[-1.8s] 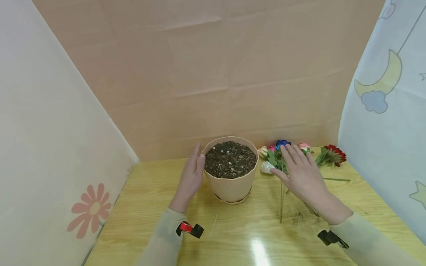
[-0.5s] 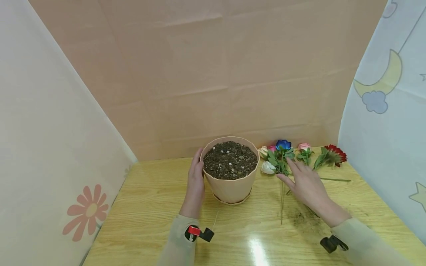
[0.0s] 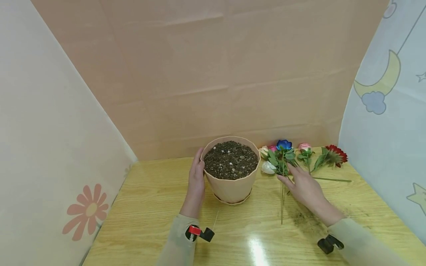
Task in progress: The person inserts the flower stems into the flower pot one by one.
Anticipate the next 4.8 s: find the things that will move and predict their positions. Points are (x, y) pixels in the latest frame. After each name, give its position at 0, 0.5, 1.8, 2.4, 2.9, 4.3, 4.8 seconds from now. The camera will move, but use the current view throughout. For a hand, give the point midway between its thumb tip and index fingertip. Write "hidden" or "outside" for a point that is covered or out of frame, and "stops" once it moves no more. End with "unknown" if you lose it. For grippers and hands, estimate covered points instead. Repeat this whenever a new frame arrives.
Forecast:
blue rose: (284, 145) (284, 145) (285, 145) (278, 139) (280, 120) (280, 60) (269, 56)
right hand: (288, 172) (288, 173) (289, 177) (288, 170) (287, 161) (269, 124) (257, 120)

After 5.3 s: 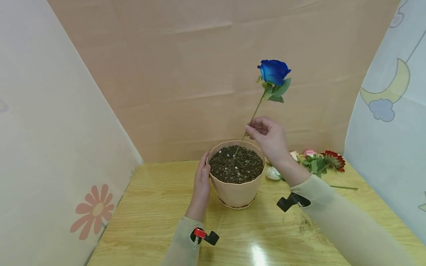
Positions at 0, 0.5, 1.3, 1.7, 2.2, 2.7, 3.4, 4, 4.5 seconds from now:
blue rose: (274, 73) (264, 83) (228, 88) (222, 92) (221, 93) (222, 91) (216, 90) stops
right hand: (250, 127) (242, 128) (228, 133) (225, 137) (224, 136) (224, 135) (223, 134) (242, 132) (267, 135)

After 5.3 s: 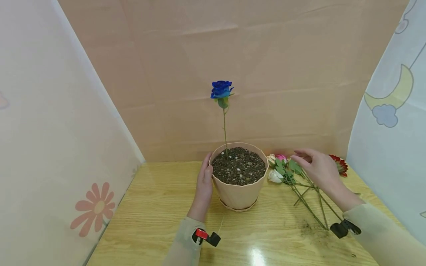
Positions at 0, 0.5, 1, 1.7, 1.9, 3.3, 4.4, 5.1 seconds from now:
hot pink rose: (281, 157) (281, 157) (281, 157) (281, 157) (280, 157) (279, 150) (300, 113) (299, 76)
right hand: (298, 155) (306, 167) (304, 179) (302, 189) (301, 190) (303, 184) (298, 161) (282, 135)

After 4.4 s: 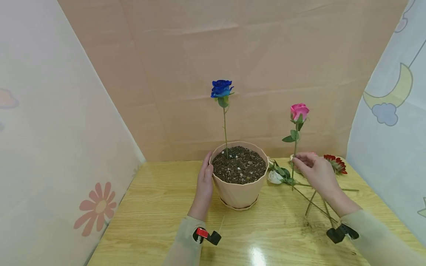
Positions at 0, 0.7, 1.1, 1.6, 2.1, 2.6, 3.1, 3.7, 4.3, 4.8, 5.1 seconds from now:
hot pink rose: (300, 112) (299, 75) (283, 59) (267, 71) (252, 82) (250, 85) (248, 92) (241, 94) (243, 93) (247, 93) (250, 93)
right hand: (299, 160) (282, 133) (270, 122) (253, 126) (243, 132) (241, 133) (242, 138) stops

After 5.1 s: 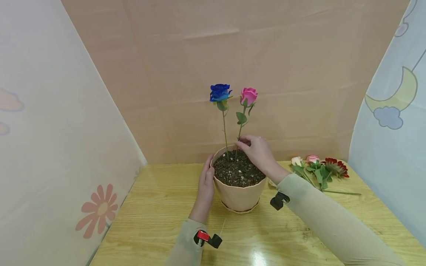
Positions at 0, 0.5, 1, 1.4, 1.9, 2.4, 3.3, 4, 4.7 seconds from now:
hot pink rose: (249, 96) (243, 96) (241, 97) (236, 98) stops
right hand: (239, 142) (240, 142) (238, 142) (237, 143) (237, 143) (239, 144) (285, 149) (300, 184) (303, 195)

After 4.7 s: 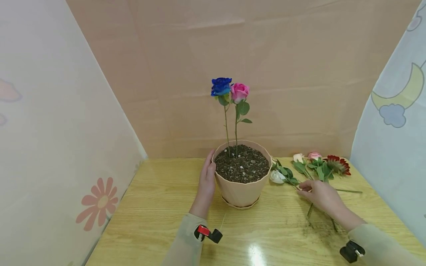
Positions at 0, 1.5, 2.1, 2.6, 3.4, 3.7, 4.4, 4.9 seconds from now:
pale peach rose: (274, 163) (275, 157) (277, 136) (288, 117) (310, 75) (308, 60) (280, 67) (268, 80)
right hand: (304, 193) (307, 192) (304, 178) (300, 164) (296, 133) (286, 123) (263, 124) (254, 130)

